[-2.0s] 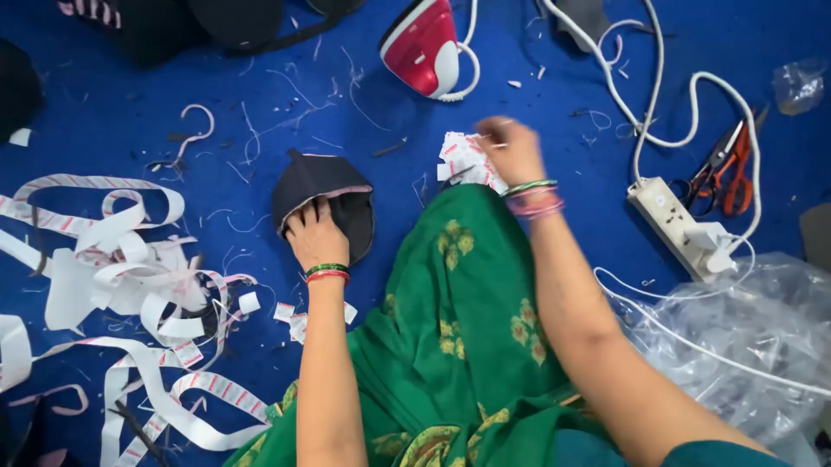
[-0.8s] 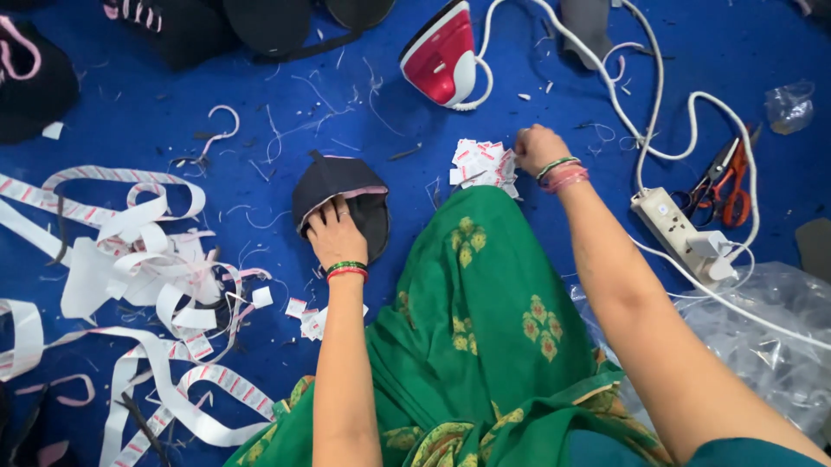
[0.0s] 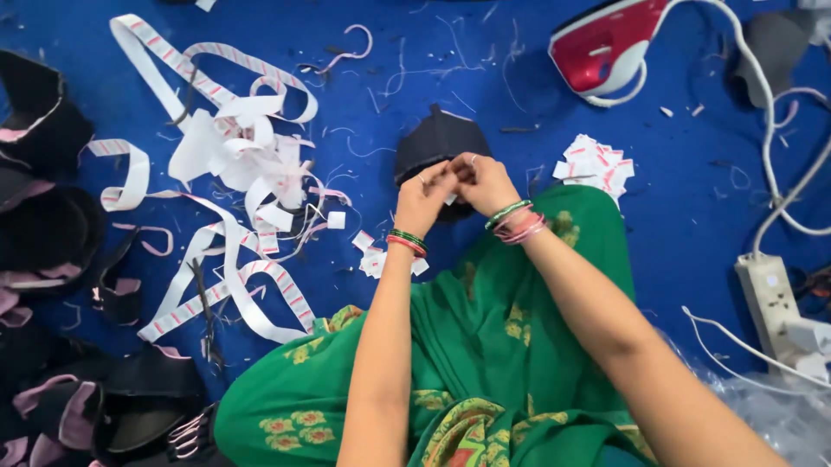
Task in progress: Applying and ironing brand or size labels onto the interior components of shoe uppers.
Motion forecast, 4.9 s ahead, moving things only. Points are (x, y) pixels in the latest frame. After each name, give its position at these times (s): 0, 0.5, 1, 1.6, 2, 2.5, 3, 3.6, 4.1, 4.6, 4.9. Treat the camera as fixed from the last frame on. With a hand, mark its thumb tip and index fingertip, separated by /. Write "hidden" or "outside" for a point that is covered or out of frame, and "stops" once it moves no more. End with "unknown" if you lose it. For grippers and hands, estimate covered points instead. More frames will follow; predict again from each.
black shoe upper with pink lining: (441, 149) (444, 150) (446, 159) (436, 147) (437, 141) (433, 137) (434, 138) (432, 135) (430, 133) (428, 127) (430, 122)
small white label with red print: (449, 197) (470, 176) (595, 155) hidden hidden hidden hidden hidden hidden hidden hidden
small white label with red print: (336, 221) (336, 221) (338, 211) (425, 196) (423, 139) (430, 137) (420, 137) (423, 131) (422, 132) (421, 126) (422, 121)
left hand: (441, 174)/(443, 163) (442, 169)/(444, 160) (351, 217)/(332, 211) (419, 186)/(420, 179) (413, 136)/(414, 133) (424, 135)/(417, 129) (418, 158)/(424, 131) (419, 168)/(419, 136) (417, 165)/(418, 135) (419, 161)/(417, 129) (419, 161)/(418, 127)
right hand: (453, 188)/(450, 177) (481, 170)/(476, 158) (592, 151)/(594, 139) (434, 190)/(437, 149) (445, 193)/(435, 149) (445, 187)/(441, 146) (448, 184)/(433, 139) (445, 182)/(429, 130) (444, 179)/(432, 124) (443, 173)/(428, 116) (444, 171)/(428, 123)

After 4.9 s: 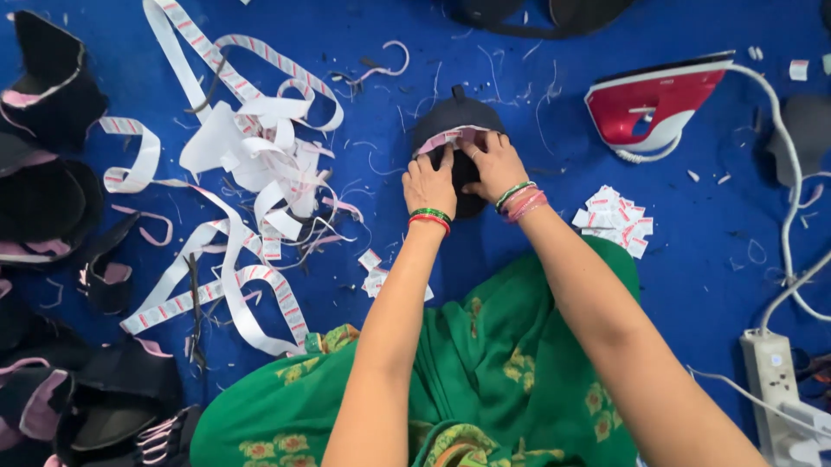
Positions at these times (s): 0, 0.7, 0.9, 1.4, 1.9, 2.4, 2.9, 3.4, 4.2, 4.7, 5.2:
red and white electric iron: (652, 109) (652, 109) (652, 109) (652, 109) (661, 89) (539, 200) (490, 162) (500, 159) (494, 164) (506, 169) (504, 174)
small white label with red print: (454, 141) (455, 141) (455, 140) (455, 141) (463, 142) (445, 157) hidden hidden hidden (451, 153) (451, 153)
left hand: (442, 180)/(447, 146) (444, 180)/(446, 144) (440, 175)/(447, 144) (442, 174)/(446, 143) (442, 169)/(447, 135) (442, 173)/(449, 141) (439, 177)/(444, 143) (441, 180)/(444, 150) (446, 181)/(423, 133) (438, 176)/(420, 128) (443, 177)/(426, 132)
right hand: (467, 195)/(459, 143) (466, 194)/(461, 140) (475, 163)/(464, 135) (476, 169)/(462, 138) (633, 121)/(677, 105) (519, 203)/(523, 160) (462, 155)/(480, 134) (473, 157)/(489, 132) (456, 161)/(468, 140) (477, 159)/(494, 139) (471, 167)/(479, 140)

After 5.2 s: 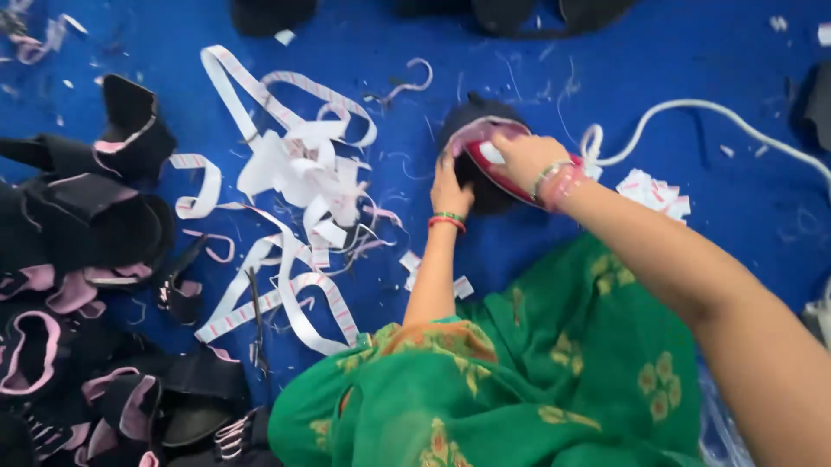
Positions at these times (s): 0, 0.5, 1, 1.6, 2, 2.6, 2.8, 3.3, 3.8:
red and white electric iron: (519, 166) (536, 170) (515, 174) (544, 173) (516, 148) (639, 93) (644, 87) (640, 128) (663, 111)
left hand: (468, 182)/(449, 143) (463, 190)/(448, 148) (465, 194)/(447, 150) (468, 192)/(473, 152) (468, 183)/(461, 138) outside (315, 234)/(306, 186) (193, 403)/(187, 386) (338, 157)/(318, 132)
right hand: (490, 166)/(497, 142) (507, 170)/(519, 144) (480, 173)/(488, 149) (513, 165)/(533, 143) (491, 143)/(498, 123) (642, 106)/(671, 86) (647, 105)/(665, 91) (624, 156)/(663, 137) (514, 193)/(509, 186)

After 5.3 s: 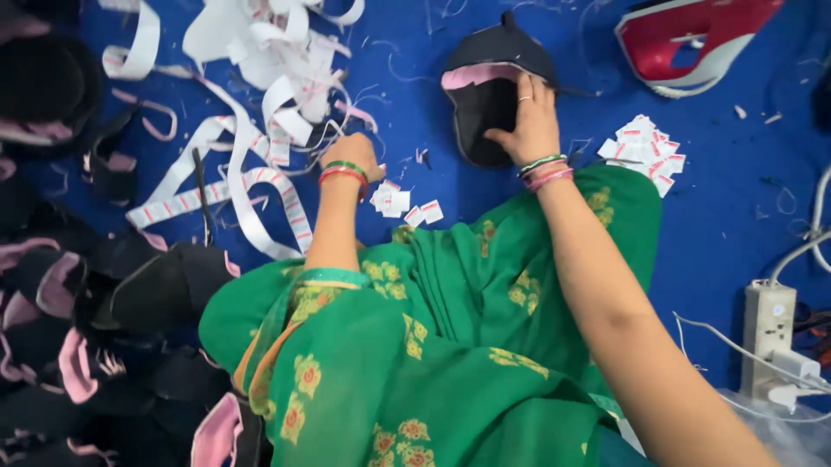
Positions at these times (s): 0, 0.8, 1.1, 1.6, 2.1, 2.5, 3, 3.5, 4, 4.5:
red and white electric iron: (688, 45) (688, 45) (688, 45) (688, 45) (688, 45) (688, 45) (688, 45) (688, 45) (611, 79) (548, 86)
black shoe upper with pink lining: (496, 88) (495, 89) (495, 89) (498, 83) (502, 79) (494, 80) (493, 78) (487, 80) (488, 84) (486, 74)
small white label with red print: (379, 174) (404, 88) (429, 88) (500, 66) (506, 71) (498, 73) (497, 67) stops
left hand: (378, 170)/(367, 159) (396, 88)/(396, 72) (414, 87)/(417, 75) (492, 67)/(489, 59) (486, 97)/(498, 66) (485, 106)/(494, 77) (485, 108)/(491, 73) (482, 101)/(480, 70) (484, 106)/(485, 76) (482, 108)/(482, 74)
right hand: (490, 136)/(519, 70) (618, 88)/(623, 83) (538, 113)/(545, 99) (497, 137)/(513, 80) (501, 131)/(509, 77) (499, 132)/(504, 75) (498, 126)/(503, 69) (630, 126)/(669, 113) (602, 87)/(647, 52) (506, 87)/(525, 47)

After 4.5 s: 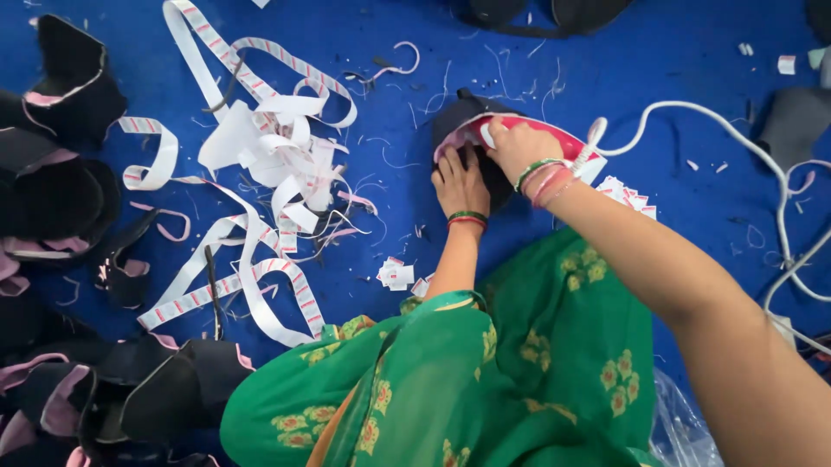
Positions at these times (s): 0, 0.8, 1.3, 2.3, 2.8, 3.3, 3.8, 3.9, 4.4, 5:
red and white electric iron: (526, 145) (530, 166) (511, 158) (520, 152) (533, 148) (539, 149) (639, 74) (654, 73) (653, 101) (674, 122)
black shoe upper with pink lining: (470, 140) (468, 157) (473, 150) (478, 148) (474, 138) (476, 136) hidden hidden hidden hidden
black shoe upper with pink lining: hidden hidden hidden hidden hidden hidden hidden hidden outside (366, 192)
left hand: (470, 169)/(467, 141) (456, 180)/(435, 138) (463, 178)/(441, 137) (472, 177)/(451, 139) (465, 166)/(441, 124) (460, 161)/(440, 118) outside (385, 100)/(383, 61) (283, 428)/(274, 419) (322, 165)/(324, 125)
right hand: (490, 151)/(501, 116) (498, 159)/(509, 133) (483, 153)/(492, 129) (491, 146)/(501, 128) (503, 149)/(517, 123) (510, 153)/(511, 129) (636, 102)/(659, 80) (647, 98)/(669, 80) (665, 114)/(683, 94) (521, 198)/(522, 164)

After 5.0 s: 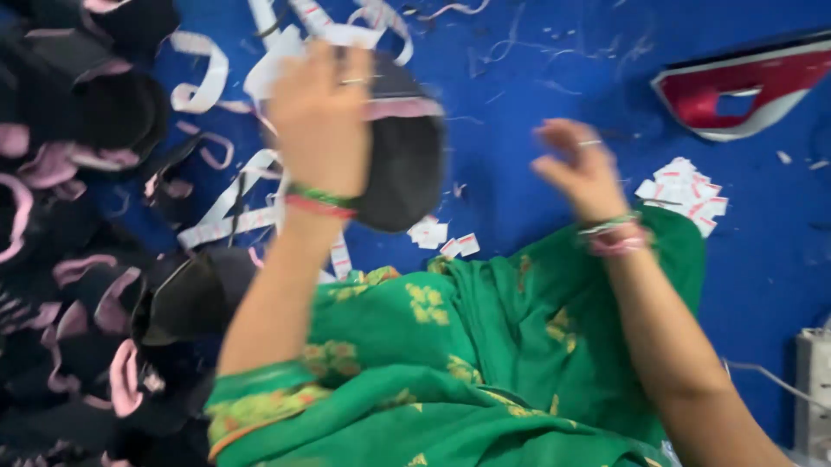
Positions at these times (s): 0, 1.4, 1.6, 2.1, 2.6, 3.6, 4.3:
black shoe upper with pink lining: (387, 136) (527, 113) (522, 119) (520, 129) (518, 122) stops
small white label with red print: hidden (431, 185) (459, 159) (513, 101) (516, 110) stops
left hand: (338, 93)/(345, 49) (429, 179)/(424, 173) (457, 148)/(459, 145) (506, 90)/(509, 86) (511, 98)/(514, 98) (503, 143)/(514, 110) (502, 143)/(513, 112)
right hand: (548, 164)/(557, 128) (554, 160)/(563, 146) (524, 164)/(542, 127) (506, 187)/(532, 111) (508, 183)/(527, 116) (508, 174)/(522, 115) (512, 172)/(528, 115)

